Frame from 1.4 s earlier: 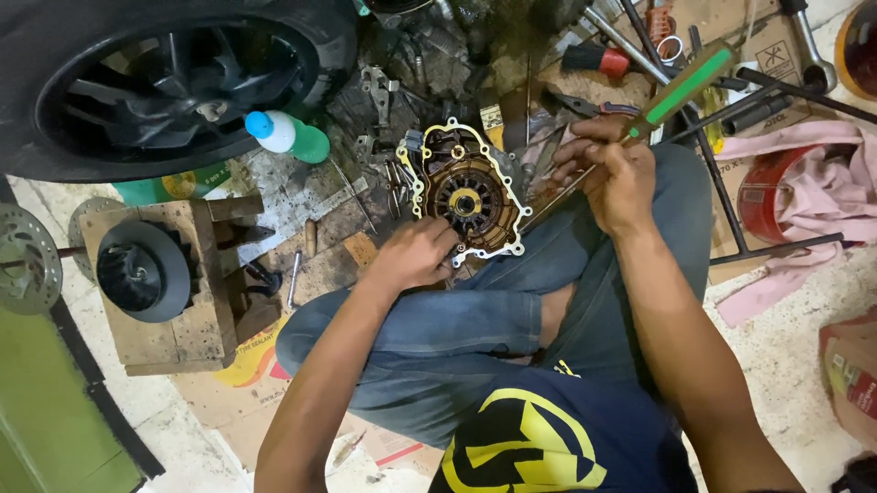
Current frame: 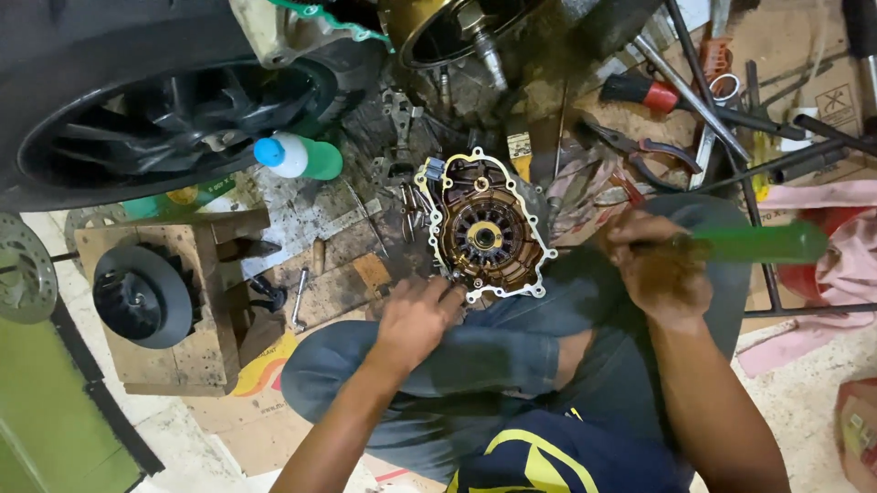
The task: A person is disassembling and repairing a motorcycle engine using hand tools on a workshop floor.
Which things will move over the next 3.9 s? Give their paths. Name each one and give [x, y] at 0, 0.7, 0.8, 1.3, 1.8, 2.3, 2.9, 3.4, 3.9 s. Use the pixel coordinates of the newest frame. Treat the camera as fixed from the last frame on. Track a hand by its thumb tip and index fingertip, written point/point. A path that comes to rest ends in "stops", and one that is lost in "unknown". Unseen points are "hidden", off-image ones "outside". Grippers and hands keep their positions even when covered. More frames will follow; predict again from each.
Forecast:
green-handled screwdriver: [692, 246] [679, 221] [678, 216] [676, 205] [681, 206] [682, 201] [682, 207] [677, 208] [697, 212]
left hand: [460, 297]/[459, 294] [459, 300]/[449, 289] [453, 298]/[452, 280] [445, 295]/[449, 280] [452, 308]/[449, 281] [458, 290]/[446, 269] [457, 292]/[439, 269] [459, 294]/[437, 281] [451, 290]/[433, 279]
right hand: [665, 263]/[610, 233] [694, 236]/[602, 213] [692, 231]/[602, 209] [682, 216]/[603, 199] [678, 217]/[606, 200] [673, 213]/[609, 194] [662, 221]/[608, 198] [658, 227]/[609, 203] [697, 234]/[614, 209]

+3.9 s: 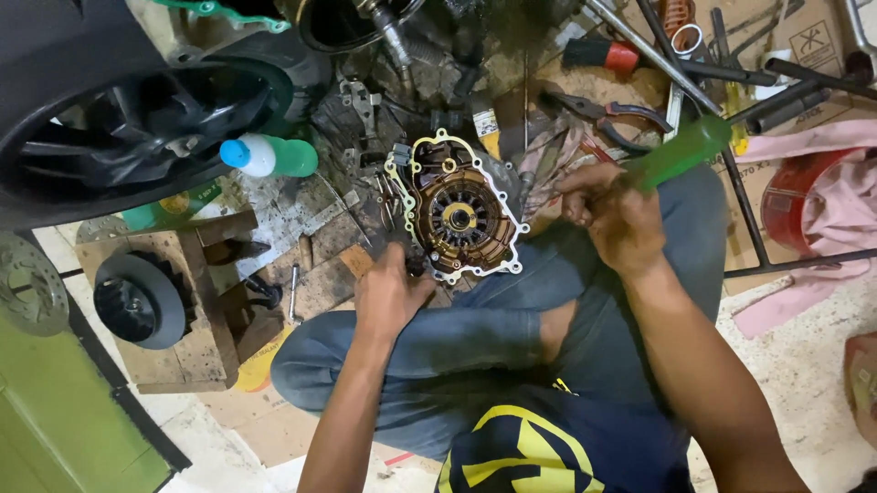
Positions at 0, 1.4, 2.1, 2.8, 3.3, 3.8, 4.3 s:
green-handled screwdriver: [637, 175] [355, 307] [348, 308] [336, 315] [302, 343] [305, 343] [312, 360]
left hand: [424, 279]/[404, 269] [386, 273]/[387, 265] [377, 272]/[381, 253] [258, 358]/[281, 232] [220, 390]/[301, 247] [287, 366]/[309, 282] [281, 396]/[298, 349]
right hand: [635, 198]/[561, 181] [343, 328]/[369, 325] [331, 331]/[339, 309] [303, 325]/[331, 333] [270, 330]/[310, 349] [284, 368]/[343, 345] [284, 377]/[332, 357]

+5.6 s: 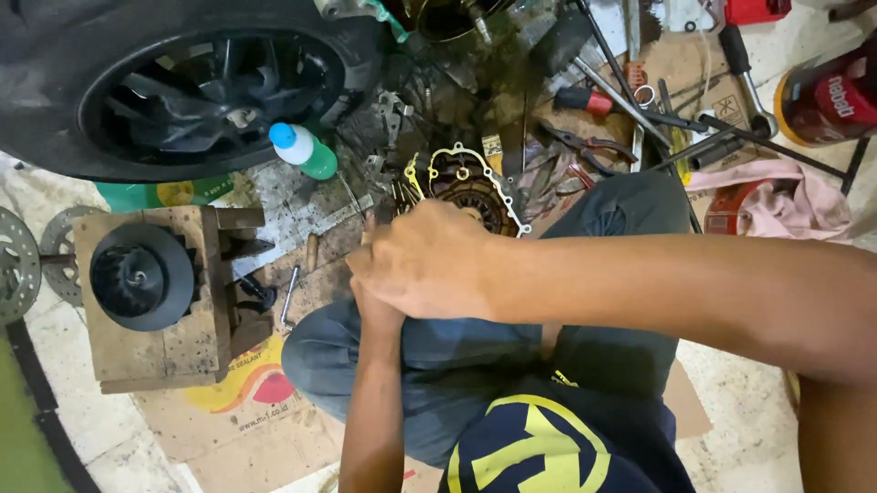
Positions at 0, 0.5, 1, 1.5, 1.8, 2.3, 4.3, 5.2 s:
green-handled screwdriver: hidden hidden [449, 228] [446, 225] hidden hidden hidden [629, 125]
left hand: [434, 310]/[445, 296] [421, 310]/[432, 296] [420, 309]/[433, 294] [418, 308]/[431, 292] [418, 304]/[429, 286] [421, 301]/[430, 282] [443, 250]/[454, 218] [384, 236]/[380, 195]
right hand: [366, 282]/[389, 274] [378, 276]/[374, 272] [367, 280]/[363, 272] [363, 274]/[361, 269] [380, 268]/[364, 268] [413, 278]/[398, 259] [449, 237]/[428, 241] [651, 143]/[669, 111]

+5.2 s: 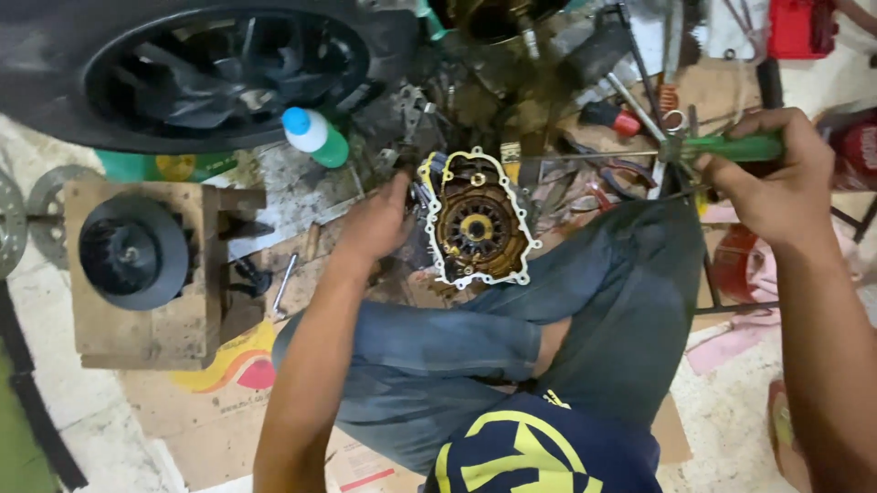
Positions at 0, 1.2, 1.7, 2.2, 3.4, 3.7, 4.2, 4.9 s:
green-handled screwdriver: [678, 149] [610, 221] stops
red and black Nabati tin: [850, 148] [850, 148] [850, 148] [867, 188] [737, 145] [729, 146] [736, 151] [731, 155]
crumpled black plastic bag: hidden outside outside outside outside [763, 132] outside [783, 209]
right hand: [696, 170]/[722, 140] [631, 240]/[645, 212] [662, 212]/[668, 212] [821, 204]/[832, 202] [718, 179]/[723, 168] [687, 171]/[704, 126] outside [806, 223]/[812, 178]

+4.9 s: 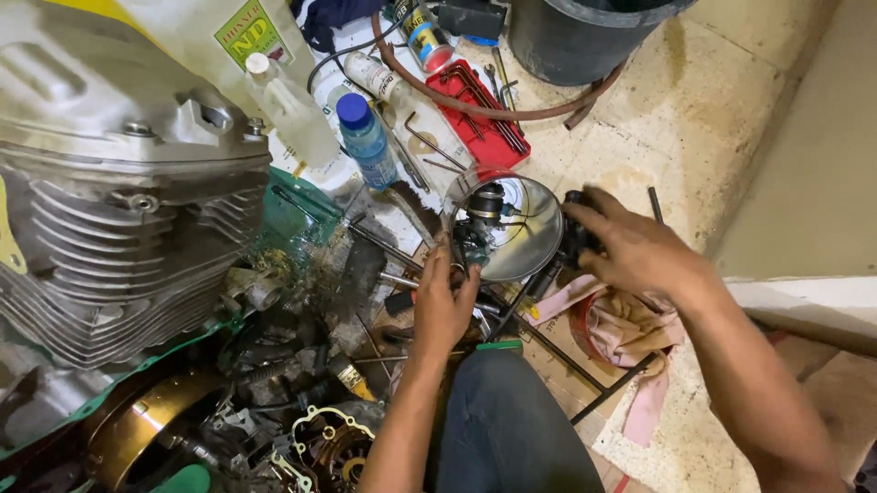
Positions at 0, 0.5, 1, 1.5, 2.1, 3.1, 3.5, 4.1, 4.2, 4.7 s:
crumpled black plastic bag: [581, 230] [591, 158] [591, 158] [591, 158] [591, 158] [591, 158] [624, 109] [529, 214] [520, 224] [569, 263]
left hand: [473, 269]/[445, 237] [472, 267]/[447, 239] [471, 264]/[447, 231] [481, 262]/[455, 231] [504, 246]/[473, 214] [474, 266]/[450, 232] [478, 256]/[456, 229] [479, 259]/[455, 225] [477, 260]/[453, 225] [466, 261]/[435, 233]
right hand: [587, 262]/[568, 212] [463, 214]/[468, 220] [457, 203]/[456, 201] [471, 206]/[477, 210] [536, 189]/[551, 184] [599, 136]/[606, 108] [641, 121]/[650, 109] [512, 239]/[516, 238] [512, 249]/[510, 236] [555, 271]/[549, 252]

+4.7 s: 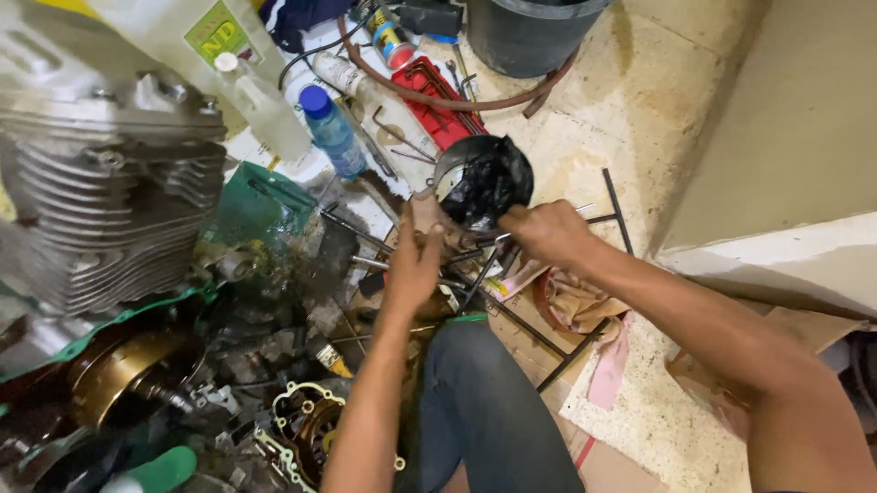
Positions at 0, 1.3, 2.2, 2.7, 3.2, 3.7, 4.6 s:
red and black Nabati tin: [473, 189] [567, 119] stops
black T-handle socket wrench: [478, 281] [478, 281] [478, 281] [478, 281] [473, 258] [459, 269] [465, 242]
small silver screwdriver bit: [581, 208] hidden [329, 462] [312, 449] [337, 453] [338, 486] [282, 469]
left hand: [433, 230]/[405, 209] outside/[311, 490] [322, 477]/[328, 460] [309, 470]/[311, 456] [343, 454]/[341, 448] [344, 489]/[339, 477] [281, 481]/[271, 468]
right hand: [521, 247]/[514, 229] [420, 423]/[428, 416] [316, 465]/[317, 439] [457, 290]/[467, 273] [462, 285]/[473, 266] [474, 269]/[472, 246] [546, 283]/[563, 277]

